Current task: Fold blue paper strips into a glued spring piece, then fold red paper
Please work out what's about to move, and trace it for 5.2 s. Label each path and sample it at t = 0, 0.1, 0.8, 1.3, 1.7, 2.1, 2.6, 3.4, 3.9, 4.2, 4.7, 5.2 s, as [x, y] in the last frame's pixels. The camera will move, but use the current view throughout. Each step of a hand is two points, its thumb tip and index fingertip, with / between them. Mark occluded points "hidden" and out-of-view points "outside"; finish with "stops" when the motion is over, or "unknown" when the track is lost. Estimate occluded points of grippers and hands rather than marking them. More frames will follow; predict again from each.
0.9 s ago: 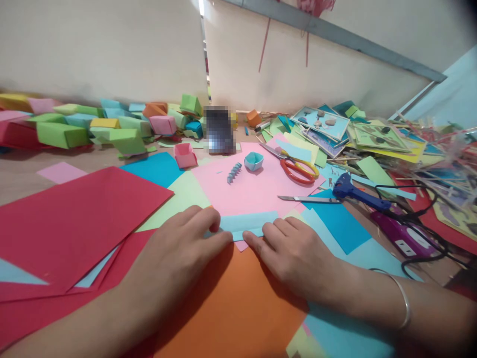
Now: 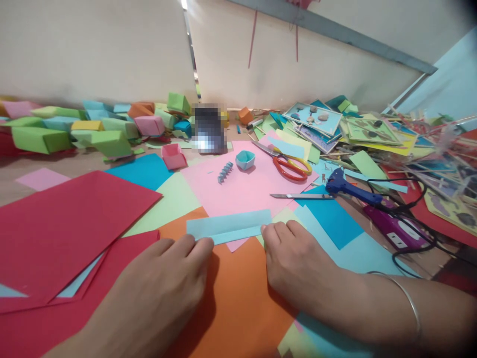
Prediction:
light blue paper strip: [230, 227] [229, 227] [230, 229] [230, 228] [221, 225] [225, 224] [191, 219] [229, 239] [233, 231] stops
left hand: [183, 266]/[195, 279] [173, 273]/[188, 283] [179, 271]/[190, 280] [177, 263]/[182, 283] [167, 253]/[174, 275] [177, 252]/[183, 268] [218, 240]/[228, 259] [200, 235]/[213, 244] [212, 238]/[208, 249] [213, 237]/[208, 250] [210, 234]/[204, 249] [215, 246]/[231, 242]
right hand: [278, 251]/[274, 261] [278, 250]/[274, 262] [247, 246]/[237, 238] [282, 247]/[281, 262] [288, 229]/[281, 242] [269, 221]/[269, 237] [238, 287]/[238, 277] [251, 224]/[251, 235] [250, 225]/[261, 232] [256, 226]/[264, 231] [255, 225]/[265, 229] [248, 229]/[252, 239]

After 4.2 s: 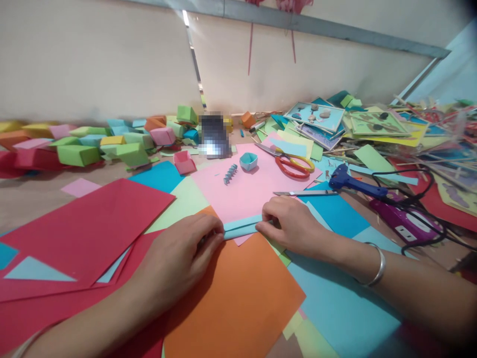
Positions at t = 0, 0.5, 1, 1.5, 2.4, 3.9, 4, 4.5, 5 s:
light blue paper strip: [241, 228] [241, 227] [238, 227] [239, 227] [230, 230] [239, 226] [239, 227] [211, 211] [209, 200]
left hand: [221, 232]/[217, 244] [219, 230]/[214, 244] [224, 241]/[238, 237] [223, 241]/[236, 238] unknown
right hand: [261, 222]/[269, 227] [260, 222]/[270, 225] [253, 225]/[257, 235] [287, 230]/[288, 246] [262, 236]/[269, 246] [253, 218]/[249, 219] [257, 217]/[256, 224] [227, 211]/[228, 215] [223, 194]/[224, 200]

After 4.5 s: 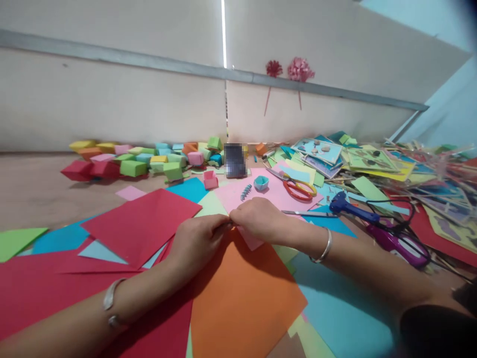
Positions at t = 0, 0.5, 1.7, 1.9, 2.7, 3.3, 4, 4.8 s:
light blue paper strip: [230, 221] [228, 212] [232, 202] [234, 194] [222, 209] [234, 223] [231, 208] [232, 206]
left hand: [226, 221]/[230, 229] [218, 213]/[217, 221] [204, 211]/[209, 216] [207, 205]/[208, 213] [226, 199]/[227, 210] [227, 205]/[225, 206] [229, 206]/[229, 203] [223, 208]/[225, 206]
right hand: [243, 222]/[242, 226] [239, 208]/[239, 214] [251, 190]/[249, 194] [261, 177]/[258, 184] [245, 213]/[238, 221] [236, 228]/[233, 230] [238, 209]/[245, 214] [238, 210]/[242, 209]

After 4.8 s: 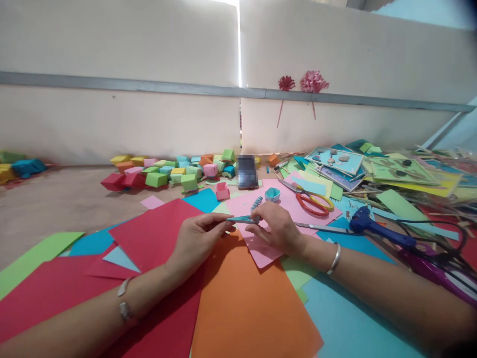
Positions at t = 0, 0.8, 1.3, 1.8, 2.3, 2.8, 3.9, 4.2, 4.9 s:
light blue paper strip: [241, 220] [239, 214] [239, 212] [231, 206] [233, 206] [242, 216] [245, 218] [247, 217] [249, 225]
metal scalpel knife: [322, 228] [308, 221] [300, 218] [272, 203] [255, 215] [258, 212] [257, 210] [259, 208] [270, 213]
left hand: [232, 222]/[234, 219] [233, 219]/[231, 222] [240, 218]/[234, 227] [236, 212]/[228, 218] [235, 214]/[228, 222] [237, 223]/[235, 227] [231, 226]/[235, 230] [233, 226]/[235, 233] [235, 231]/[238, 238]
right hand: [246, 225]/[251, 223] [271, 204]/[269, 204] [310, 219]/[307, 224] [268, 203]/[264, 206] [258, 217]/[262, 230] [254, 214]/[251, 222] [253, 214]/[245, 208] [255, 213]/[245, 208] [248, 229]/[247, 217]

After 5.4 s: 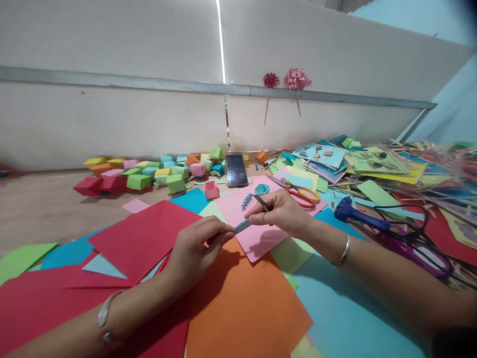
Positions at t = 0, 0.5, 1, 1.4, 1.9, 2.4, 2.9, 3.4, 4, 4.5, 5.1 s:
light blue paper strip: [241, 227] [239, 224] [240, 236] [240, 246] [227, 218] [230, 219] [233, 221] stops
metal scalpel knife: [263, 204] [257, 208] [255, 227] [261, 216] [254, 206] [240, 227] [239, 227] [240, 227] [241, 221] stops
left hand: [228, 230]/[231, 238] [226, 229]/[228, 239] [236, 239]/[240, 243] [241, 243]/[238, 261] [230, 222]/[228, 236] [229, 224]/[233, 229] [231, 227]/[235, 235] [230, 228]/[235, 234] [232, 232]/[236, 230] stops
right hand: [245, 221]/[245, 216] [241, 219]/[238, 216] [241, 233]/[247, 242] [247, 230]/[249, 239] [248, 212]/[239, 207] [239, 229]/[231, 221] [236, 231]/[233, 227] [238, 232]/[229, 226] [239, 227]/[237, 221] [238, 228]/[235, 223] [238, 229]/[229, 224]

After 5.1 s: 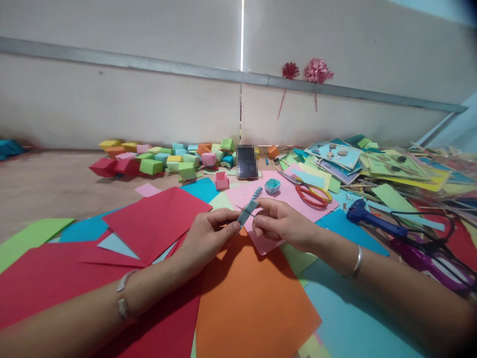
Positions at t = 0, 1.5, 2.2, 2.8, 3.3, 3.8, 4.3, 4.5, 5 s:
light blue paper strip: [247, 212] [242, 220] [245, 225] [249, 229] [243, 213] [242, 213] [245, 214] [245, 215] [246, 221]
metal scalpel knife: [253, 216] [239, 211] [259, 224] [251, 224] [252, 213] [250, 219] [250, 217] stops
left hand: [243, 224]/[249, 221] [246, 220]/[242, 230] [246, 227]/[249, 232] [252, 234]/[252, 242] [243, 219]/[243, 212] [245, 218]/[247, 211] [247, 221]/[250, 217] [246, 223]/[248, 219] [250, 227]/[251, 224]
right hand: [250, 222]/[241, 216] [256, 218]/[239, 205] [247, 222]/[239, 224] [251, 225]/[255, 233] [252, 222]/[246, 204] [248, 219]/[255, 213] [248, 220]/[247, 213] [249, 221]/[246, 214] [249, 217]/[244, 217]

